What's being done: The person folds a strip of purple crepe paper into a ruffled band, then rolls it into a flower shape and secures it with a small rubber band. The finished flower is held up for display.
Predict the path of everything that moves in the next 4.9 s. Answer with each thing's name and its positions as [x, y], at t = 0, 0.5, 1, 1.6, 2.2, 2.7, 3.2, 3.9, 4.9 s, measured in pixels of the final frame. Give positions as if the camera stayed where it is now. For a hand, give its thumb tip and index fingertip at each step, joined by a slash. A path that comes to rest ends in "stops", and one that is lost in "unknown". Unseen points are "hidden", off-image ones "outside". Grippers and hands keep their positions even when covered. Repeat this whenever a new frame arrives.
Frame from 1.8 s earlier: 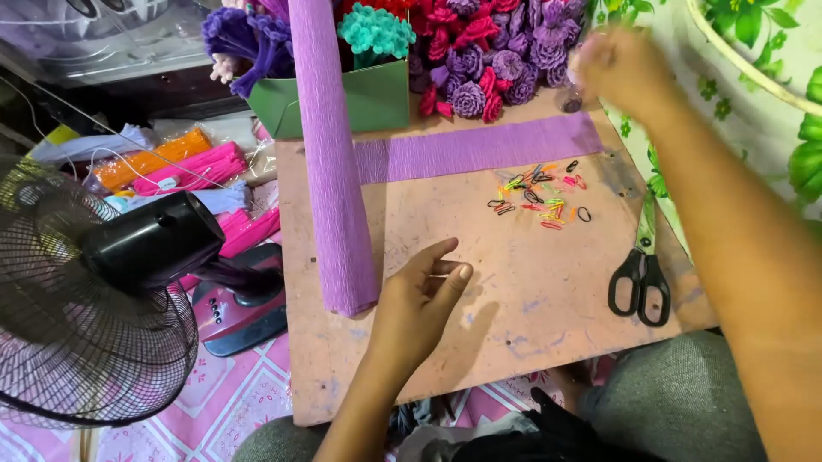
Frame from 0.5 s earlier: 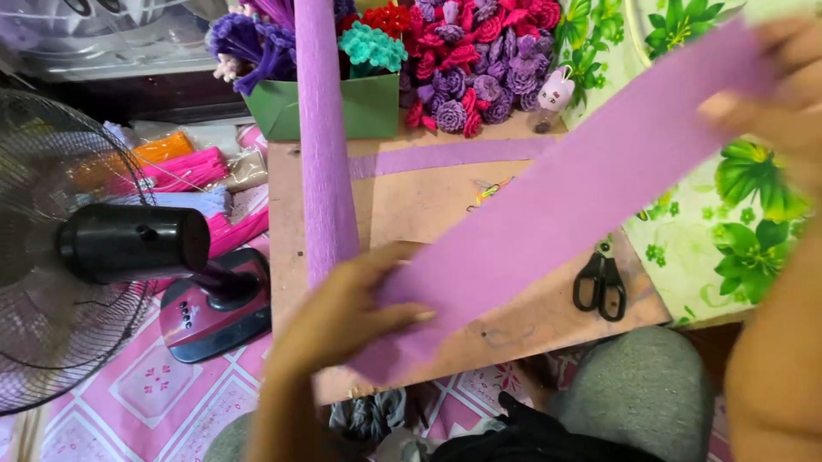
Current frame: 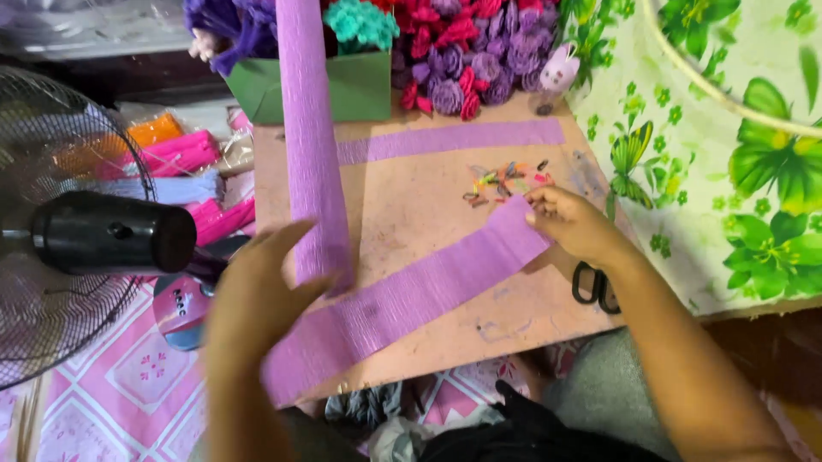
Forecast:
purple crepe paper strip: [408, 299] [381, 305] [435, 333] [440, 330] [445, 333] [443, 329] [443, 331] [377, 317] [380, 317]
left hand: [339, 286]/[319, 221] [498, 258]/[488, 251] [502, 259]/[500, 249] [498, 258]/[498, 254] [491, 263]/[494, 255] [494, 260]/[492, 252] [490, 263]/[486, 257] [488, 287]/[485, 280] [489, 283]/[490, 285]
right hand: [522, 222]/[518, 202] [501, 256]/[496, 245] [505, 253]/[495, 243] [506, 247]/[496, 244] [506, 251]/[496, 242] [502, 248]/[499, 248] [500, 268]/[496, 265] [493, 273]/[492, 276] [494, 278]/[495, 281]

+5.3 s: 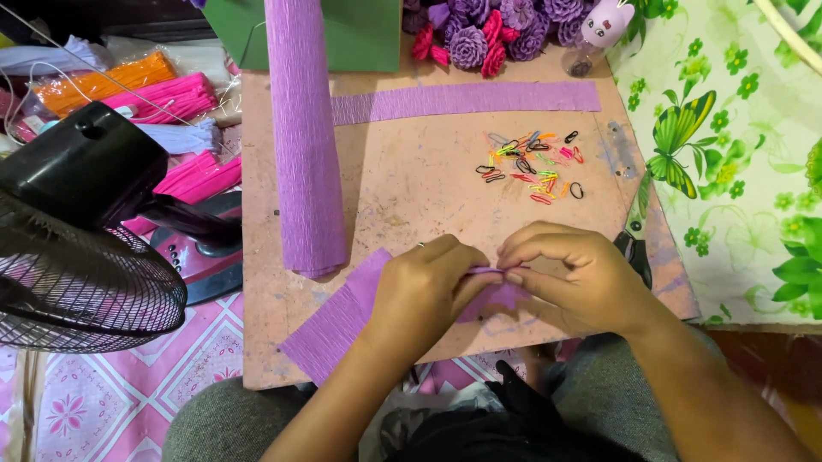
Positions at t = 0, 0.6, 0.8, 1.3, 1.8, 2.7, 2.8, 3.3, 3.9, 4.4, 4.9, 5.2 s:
purple crepe paper strip: [366, 295] [517, 302] [483, 306] [474, 337] [453, 370] [482, 336] [491, 330] [487, 318] [522, 305] [475, 333] [517, 312] [516, 288]
left hand: [495, 274]/[484, 268] [501, 293]/[491, 289] [500, 274]/[497, 266] [506, 282]/[489, 274] [503, 281]/[495, 287] [502, 283]/[500, 280] [502, 284]/[500, 281] [500, 280]/[493, 270] [497, 285]/[500, 288] [502, 288]/[487, 278] [495, 288]/[503, 287] [492, 275]/[494, 276]
right hand: [503, 278]/[501, 274] [509, 276]/[500, 281] [506, 275]/[502, 276] [509, 278]/[507, 272] [500, 273]/[505, 278] [512, 265]/[517, 273] [510, 273]/[514, 271] [507, 286]/[507, 278] [506, 283]/[500, 286] [506, 281]/[507, 277] stops

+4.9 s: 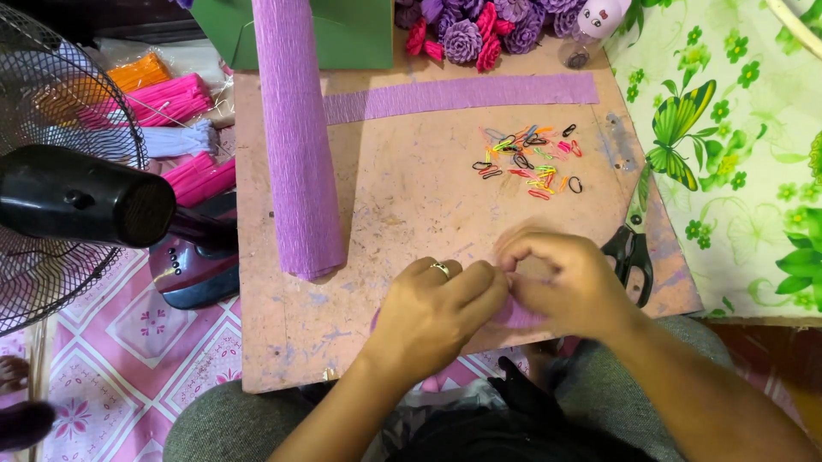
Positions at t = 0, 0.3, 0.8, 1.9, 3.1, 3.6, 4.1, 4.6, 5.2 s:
purple crepe paper strip: [514, 313] [512, 288] [467, 345] [470, 342] [467, 348] [513, 291] [476, 334] [513, 290] [481, 331]
left hand: [491, 289]/[499, 288] [487, 276]/[489, 278] [504, 278]/[492, 278] [500, 280]/[494, 280] [490, 278]/[490, 274] [495, 276]/[493, 266] [493, 276]/[494, 270] [496, 281]/[494, 271] [494, 281]/[490, 277]

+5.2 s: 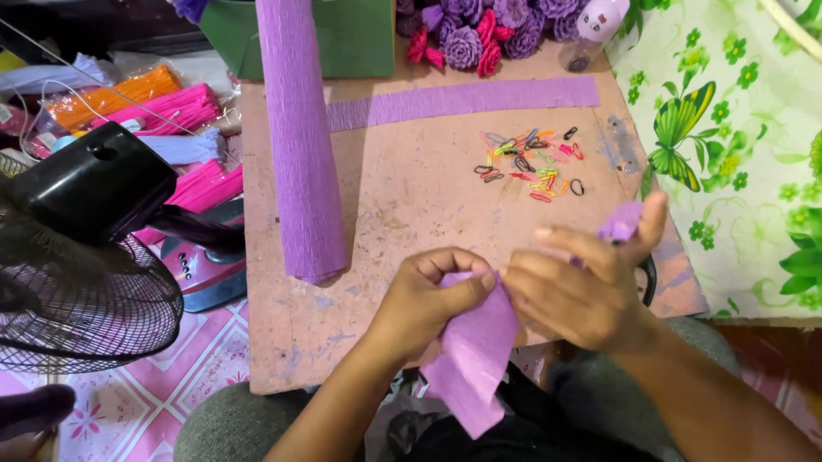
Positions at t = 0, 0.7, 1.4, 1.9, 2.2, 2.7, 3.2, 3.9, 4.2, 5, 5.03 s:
purple crepe paper strip: [480, 334] [486, 328] [521, 315] [481, 352] [482, 355] [505, 306] [485, 341] [491, 336] [495, 339] [479, 297] [478, 298]
left hand: [494, 284]/[489, 280] [499, 286]/[490, 278] [511, 304]/[492, 301] [507, 301]/[489, 295] [498, 296]/[499, 292] [497, 284]/[493, 278] [502, 290]/[497, 285] [509, 298]/[493, 290] [506, 292]/[504, 297] [491, 266]/[484, 244] [490, 267]/[482, 241]
right hand: [502, 286]/[510, 281] [501, 284]/[507, 277] [509, 282]/[510, 279] [511, 288]/[513, 282] [510, 294]/[515, 287] [508, 288]/[508, 284] [513, 292]/[516, 288] [517, 293]/[519, 292] [516, 293]/[525, 288] [502, 271]/[488, 258] [501, 270]/[486, 258]

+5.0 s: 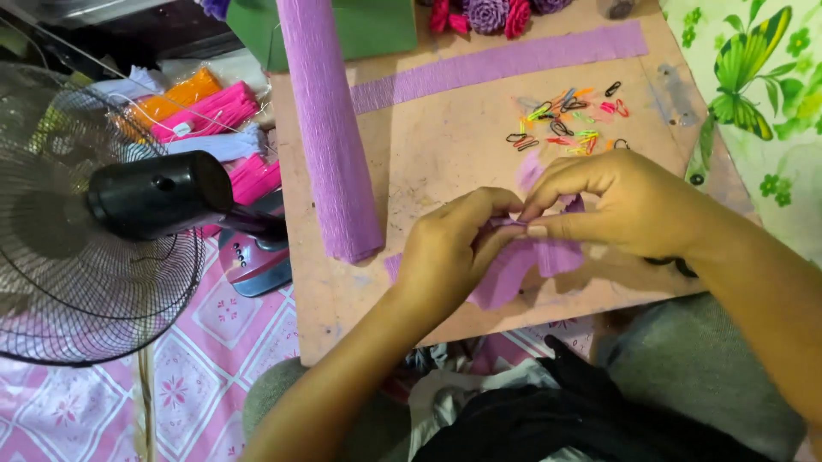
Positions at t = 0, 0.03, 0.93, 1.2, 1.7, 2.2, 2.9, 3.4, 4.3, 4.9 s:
purple crepe paper strip: [511, 263] [510, 263] [510, 282] [537, 263] [513, 287] [547, 277] [518, 288] [541, 263] [547, 269] [514, 278]
left hand: [522, 230]/[514, 208] [521, 231]/[512, 205] [510, 234]/[510, 228] [517, 243]/[518, 236] [522, 250]/[515, 246] [528, 258]/[526, 247] [517, 249]/[516, 245] [510, 244]/[514, 236] [522, 251]/[523, 248] [513, 246]/[514, 249]
right hand: [535, 235]/[519, 223] [533, 234]/[518, 223] [516, 222]/[530, 232] [533, 244]/[520, 237] [528, 253]/[539, 237] [535, 259]/[524, 251] [546, 243]/[554, 213] [533, 255]/[524, 241] [536, 266]/[525, 249] [511, 273]/[541, 218]

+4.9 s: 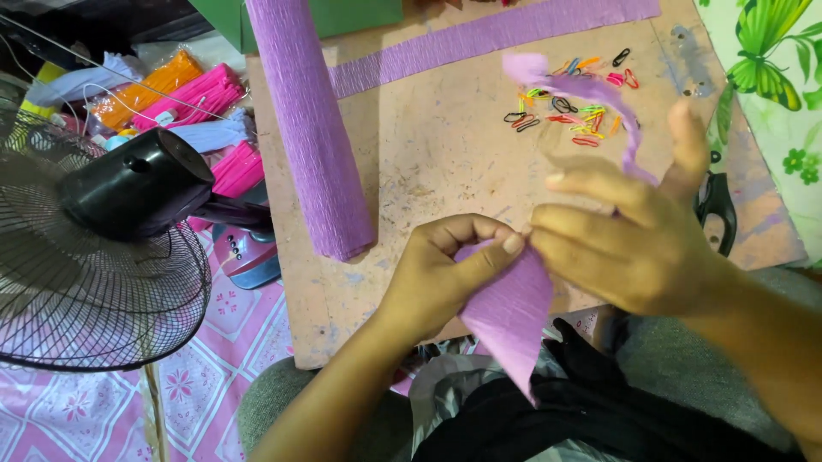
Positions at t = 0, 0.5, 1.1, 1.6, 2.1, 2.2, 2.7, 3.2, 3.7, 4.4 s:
purple crepe paper strip: [518, 282] [546, 257] [516, 266] [556, 272] [526, 289] [526, 285] [551, 267] [516, 269] [559, 283] [604, 163]
left hand: [517, 247]/[517, 248] [511, 251]/[520, 242] [515, 237]/[513, 241] [520, 252]/[525, 250] [527, 261]/[519, 256] [524, 255]/[522, 253] [509, 252]/[524, 242] [522, 246]/[509, 243] [530, 254]/[529, 253] [510, 243]/[507, 246]
right hand: [514, 278]/[548, 215] [531, 256]/[523, 240] [519, 246]/[535, 241] [530, 242]/[528, 242] [531, 247]/[550, 252] [535, 254]/[558, 254] [531, 249]/[522, 244] [523, 233]/[534, 237] [536, 248]/[535, 247] [519, 236]/[532, 246]

